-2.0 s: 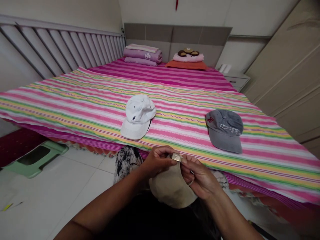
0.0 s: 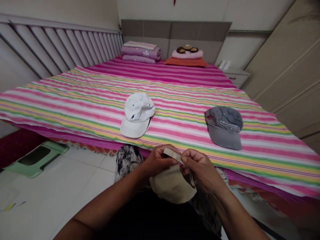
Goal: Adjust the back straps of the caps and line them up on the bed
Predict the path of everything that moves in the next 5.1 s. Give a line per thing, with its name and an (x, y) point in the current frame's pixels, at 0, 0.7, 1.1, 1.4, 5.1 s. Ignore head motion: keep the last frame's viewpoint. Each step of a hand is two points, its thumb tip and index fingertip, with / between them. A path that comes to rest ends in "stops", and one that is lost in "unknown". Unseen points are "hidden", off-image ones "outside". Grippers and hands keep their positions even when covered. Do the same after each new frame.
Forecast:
beige baseball cap: (171, 184) (170, 182) (171, 183) (170, 184) (197, 162)
left hand: (178, 163)/(179, 154) (173, 162)/(176, 153) (173, 164)/(176, 156) (174, 166)/(178, 157) (170, 129)/(190, 132)

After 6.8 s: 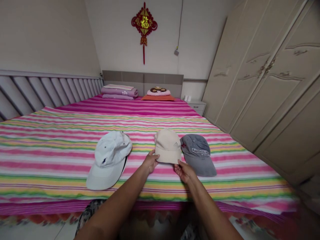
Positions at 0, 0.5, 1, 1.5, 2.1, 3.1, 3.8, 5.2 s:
white baseball cap: (110, 158) (110, 158) (110, 158) (111, 158) (93, 155) (106, 157) (140, 205) (135, 216)
navy baseball cap: hidden hidden hidden hidden (112, 135) (75, 166) stops
left hand: (161, 154)/(158, 147) (163, 160)/(160, 154) (94, 182)/(86, 179) (102, 178)/(100, 170) (82, 176)/(83, 175) (105, 186)/(102, 168) (111, 210)/(125, 206) (98, 196)/(106, 192)
right hand: (177, 158)/(178, 160) (181, 162)/(180, 164) (176, 185)/(180, 183) (160, 194)/(160, 195) (157, 196)/(158, 197) (146, 195)/(145, 196) (157, 183)/(154, 178) (164, 185)/(158, 176)

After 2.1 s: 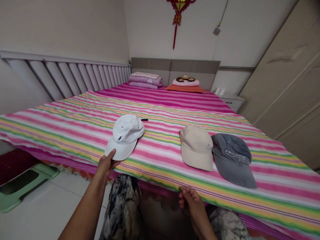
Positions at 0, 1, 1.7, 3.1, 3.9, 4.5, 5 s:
white baseball cap: (125, 136) (138, 140) (168, 193) (168, 203) (182, 206) (187, 231) (176, 237)
navy baseball cap: (144, 120) (127, 143) stops
left hand: (116, 151)/(116, 151) (136, 166)/(133, 149) (140, 187)/(152, 188) (132, 173)/(139, 171) (144, 174)/(152, 171) (159, 184)/(163, 181) (168, 187)/(164, 185)
right hand: (182, 189)/(181, 189) (173, 185)/(171, 185) (186, 177)/(181, 171) (201, 183)/(192, 171) (221, 182)/(206, 178) (223, 216)/(206, 197) (216, 215)/(206, 212)

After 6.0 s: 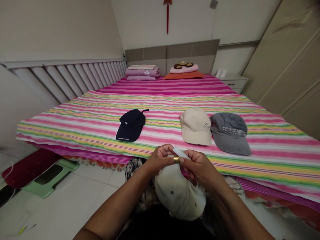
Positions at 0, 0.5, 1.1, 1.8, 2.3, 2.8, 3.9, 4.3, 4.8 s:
white baseball cap: (179, 191) (178, 191) (174, 190) stops
left hand: (178, 159)/(175, 154) (177, 161)/(175, 154) (169, 157)/(172, 153) (170, 160)/(170, 153) (172, 163)/(172, 155) (171, 159)/(172, 155) (170, 158)/(171, 157) (171, 158)/(172, 157) (168, 157)/(166, 161)
right hand: (178, 157)/(185, 165) (180, 151)/(183, 161) (179, 157)/(181, 165) (175, 157)/(179, 167) (174, 158)/(179, 166) (175, 157)/(178, 165) (175, 160)/(179, 167) (174, 159)/(177, 164) (172, 166)/(169, 158)

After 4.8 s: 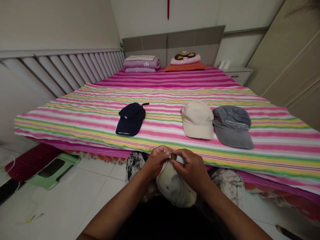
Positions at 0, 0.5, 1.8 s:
left hand: (169, 151)/(167, 155) (166, 151)/(169, 148) (169, 159)/(169, 163)
right hand: (174, 160)/(170, 153) (175, 161)/(175, 161) (173, 149)/(173, 155)

